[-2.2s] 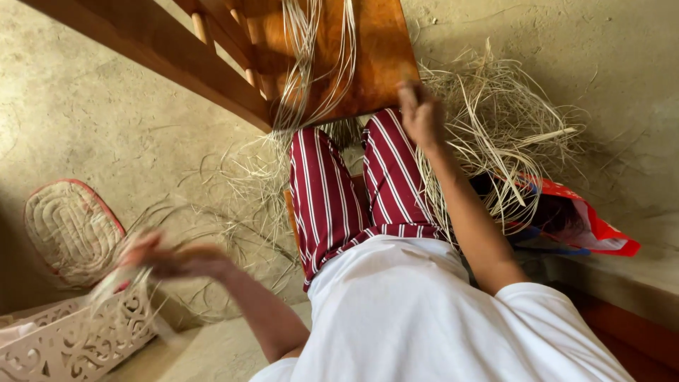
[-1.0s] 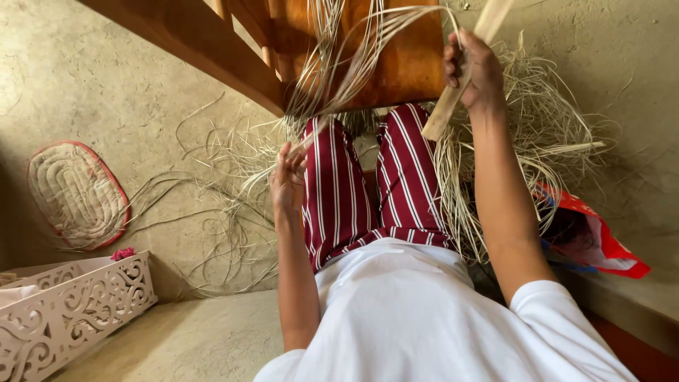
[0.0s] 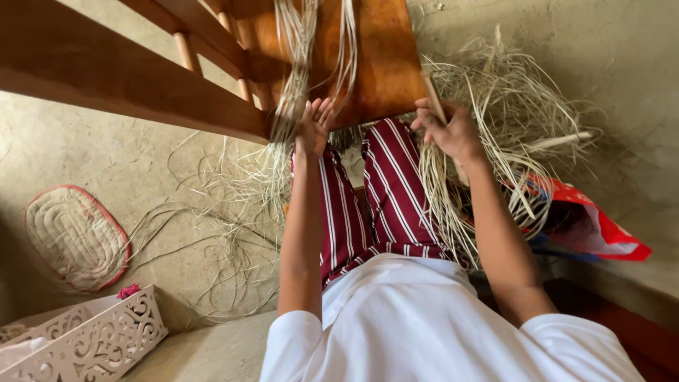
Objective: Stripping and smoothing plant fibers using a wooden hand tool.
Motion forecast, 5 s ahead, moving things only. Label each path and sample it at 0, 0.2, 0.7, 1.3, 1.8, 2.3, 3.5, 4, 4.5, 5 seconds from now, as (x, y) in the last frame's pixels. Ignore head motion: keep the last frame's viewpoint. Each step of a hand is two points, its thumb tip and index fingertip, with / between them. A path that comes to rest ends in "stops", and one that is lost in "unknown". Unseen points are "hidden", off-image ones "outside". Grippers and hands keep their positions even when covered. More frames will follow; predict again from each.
flat wooden scraping tool: (443, 119) (504, 105) (530, 128) (587, 83) (590, 94) (426, 175) (551, 138) (421, 167) (593, 98) (483, 114)
bundle of pale plant fibers: (525, 151) (525, 151) (524, 144) (545, 89) (510, 113) (415, 117) (386, 149) (376, 104) (382, 182) (249, 136)
left hand: (305, 101)/(318, 99) (319, 123)/(328, 116) (361, 130)/(365, 125) (453, 148)/(457, 138) (462, 159)/(466, 142) (397, 161)/(398, 155) (259, 162)/(260, 155) (384, 164)/(387, 169) (202, 266)/(193, 263) (347, 195)/(351, 189)
right hand: (417, 114)/(416, 103) (488, 115)/(486, 108) (517, 129)/(516, 133) (570, 73)/(563, 80) (561, 72)/(543, 74) (407, 154)/(413, 174) (560, 101)/(537, 108) (391, 157)/(387, 175) (604, 62)/(589, 65) (472, 123)/(476, 128)

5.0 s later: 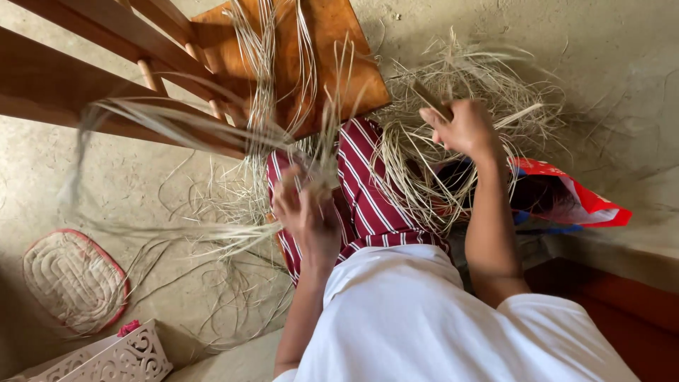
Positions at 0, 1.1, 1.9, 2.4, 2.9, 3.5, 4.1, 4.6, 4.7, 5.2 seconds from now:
flat wooden scraping tool: (435, 104) (427, 145) (306, 175) (402, 82) (433, 77) (508, 87) (350, 183) (357, 108) (385, 85) (426, 80)
bundle of pale plant fibers: (212, 149) (343, 115) (320, 130) (336, 181) (281, 118) (282, 112) (327, 114) (337, 159) (337, 175) (278, 118)
left hand: (315, 195)/(318, 188) (323, 163)/(325, 173) (303, 185)/(295, 192) (293, 242)/(302, 265) (273, 171)/(280, 178) (262, 160)/(268, 176) (303, 171)/(305, 200) (323, 211)/(326, 249) (309, 234)/(313, 262) (294, 177)/(303, 173)
right hand: (426, 114)/(432, 119) (407, 135)/(400, 135) (296, 174)/(302, 175) (397, 56)/(389, 63) (426, 55)/(423, 24) (595, 37)/(527, 28) (323, 185)/(294, 171) (347, 87)/(343, 115) (373, 66)/(366, 93) (407, 58)/(417, 37)

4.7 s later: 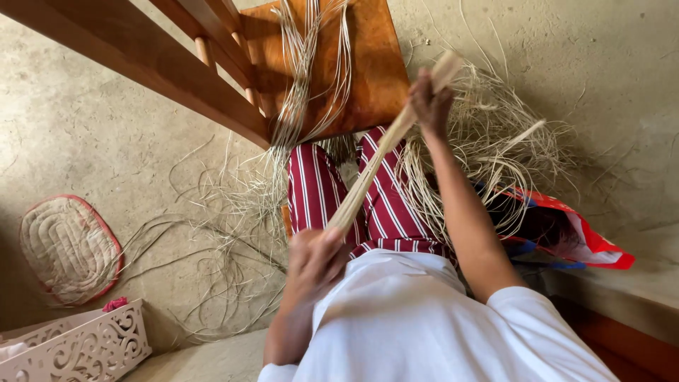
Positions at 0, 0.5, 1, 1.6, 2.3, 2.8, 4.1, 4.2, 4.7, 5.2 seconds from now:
flat wooden scraping tool: (426, 93) (472, 92) (382, 179) (343, 164) (394, 88) (374, 112) (374, 165) (370, 166) (399, 82) (391, 117)
bundle of pale plant fibers: (371, 170) (322, 108) (350, 107) (361, 104) (351, 183) (312, 138) (345, 128) (339, 130) (351, 182) (313, 163)
left hand: (339, 220)/(338, 248) (328, 166)/(335, 164) (338, 167)/(341, 175) (321, 185)/(324, 184) (350, 237)/(353, 262) (303, 155)/(310, 132) (324, 161)/(331, 173) (324, 165)/(330, 179) (336, 210)/(343, 222) (335, 178)/(329, 192)
right hand: (420, 73)/(406, 99) (458, 69)/(471, 51) (369, 177)/(377, 186) (325, 167)/(333, 154) (376, 80)/(367, 109) (369, 118)/(380, 125) (346, 159)/(338, 142) (340, 162)/(335, 139) (392, 73)/(388, 73) (371, 122)/(379, 133)

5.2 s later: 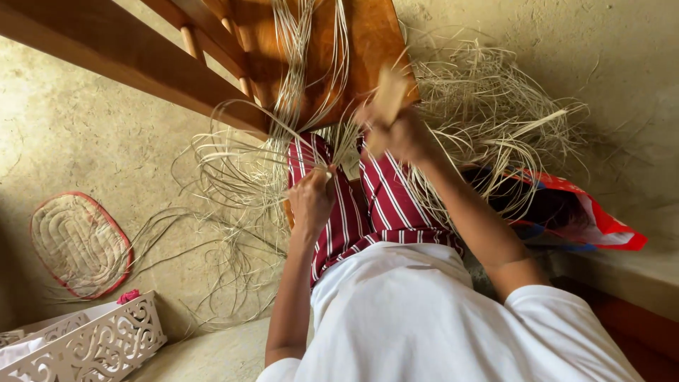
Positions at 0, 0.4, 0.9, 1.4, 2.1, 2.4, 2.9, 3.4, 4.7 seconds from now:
flat wooden scraping tool: (386, 108) (348, 159) (397, 80) (325, 128) (432, 62) (431, 44) (350, 182) (389, 81) (420, 89)
bundle of pale plant fibers: (308, 159) (273, 179) (309, 200) (276, 130) (316, 187) (316, 166) (316, 167) (292, 208) (272, 219)
left hand: (332, 173)/(327, 187) (327, 185)/(329, 175) (290, 233)/(295, 236) (322, 170)/(326, 158) (287, 218)/(293, 224) (303, 186)/(314, 197) (312, 189)/(321, 199) (262, 251)/(274, 254) (180, 305)/(171, 302)
right hand: (366, 115)/(374, 125) (328, 163)/(324, 177) (390, 72)/(390, 99) (322, 137)/(338, 154) (423, 50)/(426, 65) (417, 40)/(422, 43) (317, 184)/(302, 170) (366, 83)/(377, 95) (415, 72)/(413, 97)

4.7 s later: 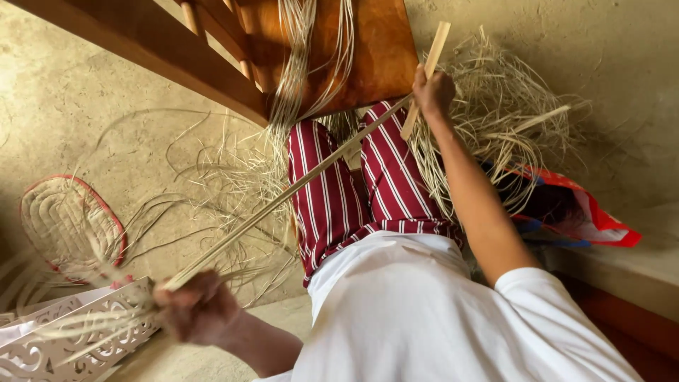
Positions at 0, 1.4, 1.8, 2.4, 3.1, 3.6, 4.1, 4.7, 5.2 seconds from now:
flat wooden scraping tool: (425, 81) (428, 64) (350, 122) (304, 164) (471, 10) (561, 115) (498, 166) (426, 200) (356, 199)
bundle of pale plant fibers: (271, 207) (127, 310) (174, 228) (262, 169) (301, 30) (303, 55) stops
bundle of pale plant fibers: hidden hidden hidden hidden hidden (440, 170) (440, 170) (415, 150) (425, 151)
left hand: (176, 290)/(167, 287) (159, 289)/(137, 288) (201, 216)/(210, 203) (286, 165)/(304, 154) (289, 87)/(283, 72) (339, 113)/(345, 110) (396, 164)/(403, 157) (352, 143)/(351, 156) (395, 217)/(395, 173)
right hand: (422, 63)/(419, 89) (420, 44)/(414, 70) (356, 128)/(339, 126) (312, 183)/(318, 184) outside (545, 126)/(540, 127) (498, 181)/(496, 180) (434, 221)/(445, 219) (377, 222)/(382, 205)

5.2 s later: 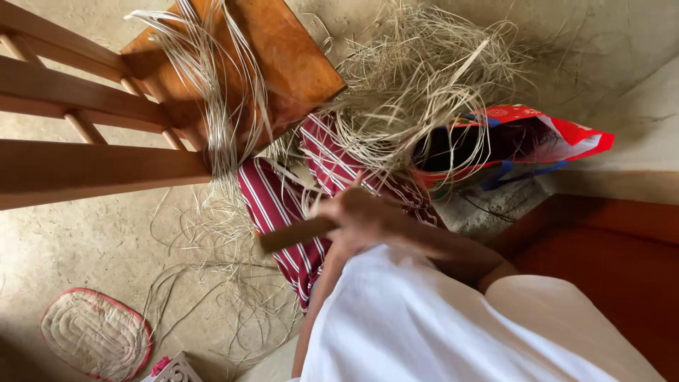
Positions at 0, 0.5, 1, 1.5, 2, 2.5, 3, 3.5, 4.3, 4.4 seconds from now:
flat wooden scraping tool: (301, 232) (460, 116) (398, 136) (509, 57) (433, 86) (394, 121) (370, 145) (392, 160) (413, 160) (451, 150)
bundle of pale plant fibers: (355, 154) (342, 157) (355, 142) (420, 72) (381, 82) (367, 123) (349, 122) (264, 119) (218, 120) (183, 95)
left hand: (347, 232)/(334, 188) (215, 207)/(229, 204) (207, 207)/(219, 203) (321, 226)/(319, 223) (313, 208)/(288, 183) (375, 204)/(359, 193) (333, 186)/(339, 184) (265, 177)/(273, 183) (212, 197)/(236, 202) (182, 174)/(198, 170)
right hand: (330, 245)/(328, 228) (437, 126)/(437, 114) (395, 144)/(397, 141) (484, 71)/(496, 86) (411, 97)/(420, 107) (365, 120)/(370, 140) (355, 176)/(357, 165) (369, 166)/(378, 178) (428, 185)/(433, 178) (456, 165)/(458, 162)

